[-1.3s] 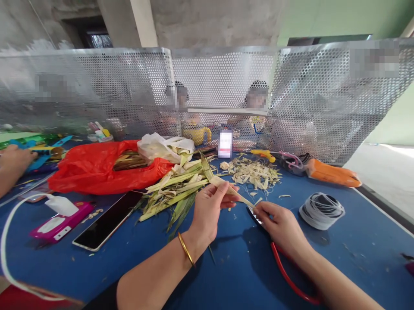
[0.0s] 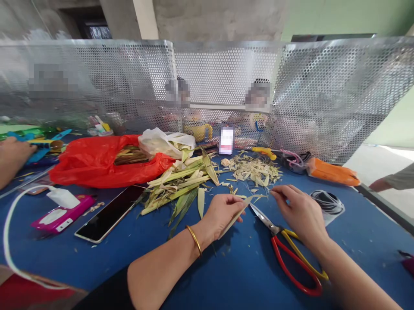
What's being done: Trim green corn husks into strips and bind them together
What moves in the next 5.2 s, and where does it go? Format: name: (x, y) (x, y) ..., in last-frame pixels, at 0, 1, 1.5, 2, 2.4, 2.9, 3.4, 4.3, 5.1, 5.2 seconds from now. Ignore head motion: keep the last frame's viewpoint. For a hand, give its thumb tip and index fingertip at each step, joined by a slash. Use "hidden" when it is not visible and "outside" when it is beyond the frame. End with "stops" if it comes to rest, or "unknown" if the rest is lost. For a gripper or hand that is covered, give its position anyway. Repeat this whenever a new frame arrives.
pale corn husk strip: (235, 216) (254, 219) (263, 212) (255, 197) (246, 196) (242, 198) (251, 214) (241, 195) (240, 193) (243, 196)
red and yellow scissors: (279, 238) (279, 238) (279, 238) (279, 238) (279, 238) (279, 238) (279, 238) (277, 229) (284, 220) (283, 221)
left hand: (246, 204)/(246, 207) (261, 217)/(257, 220) (259, 228)/(255, 224) (242, 196)/(239, 193) (230, 182)/(229, 185) (253, 202)/(251, 206) (242, 191)/(240, 184) (245, 200)/(244, 203) (242, 192)/(241, 205) (245, 195)/(242, 209)
right hand: (274, 193)/(272, 192) (255, 212)/(257, 217) (276, 197)/(279, 202) (276, 198)/(279, 202) (267, 205)/(268, 206) (263, 207)/(263, 206) (273, 207)/(269, 209) (292, 240)/(281, 228) (273, 229)/(270, 212) (273, 229)/(269, 214)

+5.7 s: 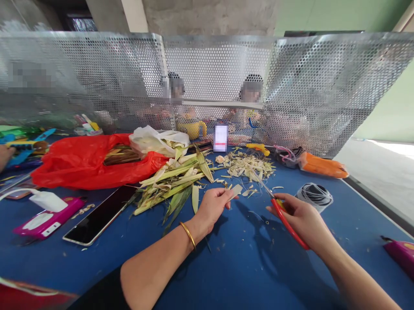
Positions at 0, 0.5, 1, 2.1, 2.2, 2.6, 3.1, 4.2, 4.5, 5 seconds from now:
pale corn husk strip: (234, 192) (240, 201) (237, 195) (232, 182) (236, 183) (239, 184) (242, 187) (236, 182) (239, 182) (242, 182)
red and yellow scissors: (278, 207) (267, 212) (261, 224) stops
left hand: (236, 189)/(233, 204) (242, 197)/(237, 204) (231, 182)/(228, 184) (239, 194)/(236, 198) (240, 195)/(237, 197) (240, 198)/(241, 199) (243, 199)/(242, 201) (242, 193)/(240, 198) stops
right hand: (267, 207)/(270, 199) (258, 206)/(256, 198) (247, 197)/(242, 191) (243, 202)/(236, 204) (243, 201)/(238, 204) (240, 199)/(244, 206) (243, 201)/(247, 198) (243, 195)/(244, 201) (243, 196)/(245, 200) (242, 195)/(250, 193)

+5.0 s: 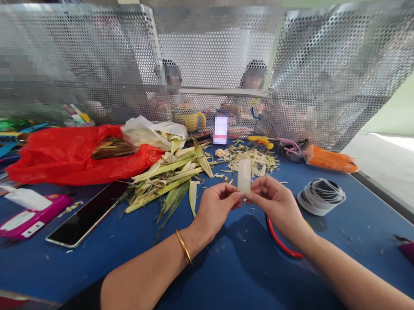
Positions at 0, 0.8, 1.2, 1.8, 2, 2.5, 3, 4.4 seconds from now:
right hand: (246, 193)/(254, 191) (253, 196)/(242, 196) (254, 195)/(242, 198) (247, 194)/(248, 199) (247, 193)/(248, 197) (244, 195)/(249, 196) (247, 195)/(242, 197) (248, 194)/(250, 197)

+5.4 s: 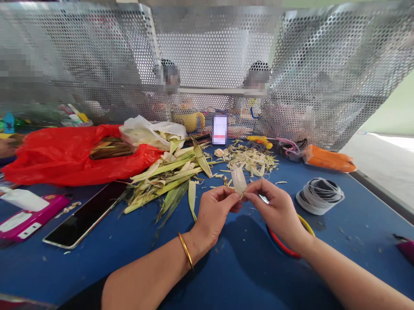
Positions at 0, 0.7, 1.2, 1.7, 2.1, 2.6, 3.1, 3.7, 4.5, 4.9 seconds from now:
right hand: (247, 193)/(248, 197) (247, 195)/(242, 193) (248, 195)/(240, 195) (248, 196)/(239, 197) (247, 194)/(242, 196) (246, 192)/(246, 197) (246, 198)/(242, 202) (246, 194)/(245, 199) (244, 197)/(241, 199) (245, 194)/(245, 198)

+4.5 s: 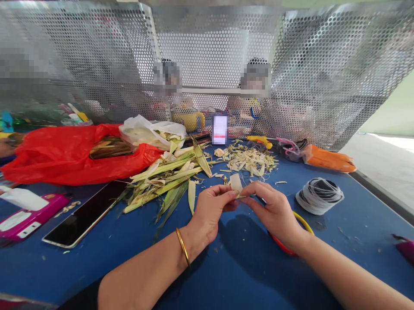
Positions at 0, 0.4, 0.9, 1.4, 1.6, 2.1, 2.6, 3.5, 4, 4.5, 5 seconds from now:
pale corn husk strip: (236, 185) (237, 185) (241, 188) (238, 185) (239, 186) (241, 189) (237, 188) (239, 190) (242, 190) stops
right hand: (244, 197)/(241, 199) (245, 194)/(244, 198) (246, 193)/(248, 196) (246, 194)/(241, 196) (247, 192)/(246, 196) (248, 192)/(250, 194) (251, 194)/(240, 192) (246, 194)/(246, 198) (246, 191)/(251, 192) (247, 193)/(244, 196) (247, 191)/(247, 195)

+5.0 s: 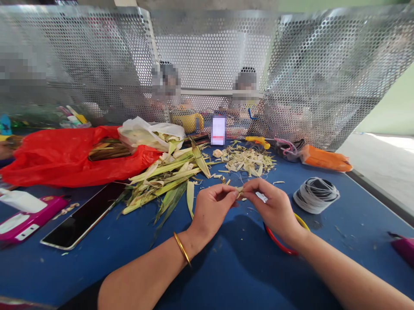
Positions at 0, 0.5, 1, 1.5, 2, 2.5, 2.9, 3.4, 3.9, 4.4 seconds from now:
pale corn husk strip: (239, 191) (240, 191) (238, 193) (241, 193) (241, 195) (241, 194) (240, 194) (238, 201) (242, 200) (246, 198)
red and yellow scissors: (269, 228) (269, 228) (269, 228) (269, 228) (269, 228) (269, 228) (269, 228) (269, 228) (269, 228) (274, 212)
left hand: (240, 193)/(241, 193) (241, 191)/(241, 193) (240, 192)/(240, 194) (241, 195)/(243, 195) (240, 193)/(240, 195) (245, 195)/(244, 192) (242, 192)/(239, 193) (248, 207)/(238, 198) (247, 201)/(246, 201) (248, 201)/(244, 201)
right hand: (245, 191)/(245, 195) (246, 191)/(248, 187) (244, 193)/(242, 198) (243, 192)/(244, 195) (243, 193)/(245, 190) (242, 196)/(245, 195) (240, 196)/(241, 194) (239, 201)/(244, 205) (242, 192)/(245, 201) (289, 228)/(275, 208)

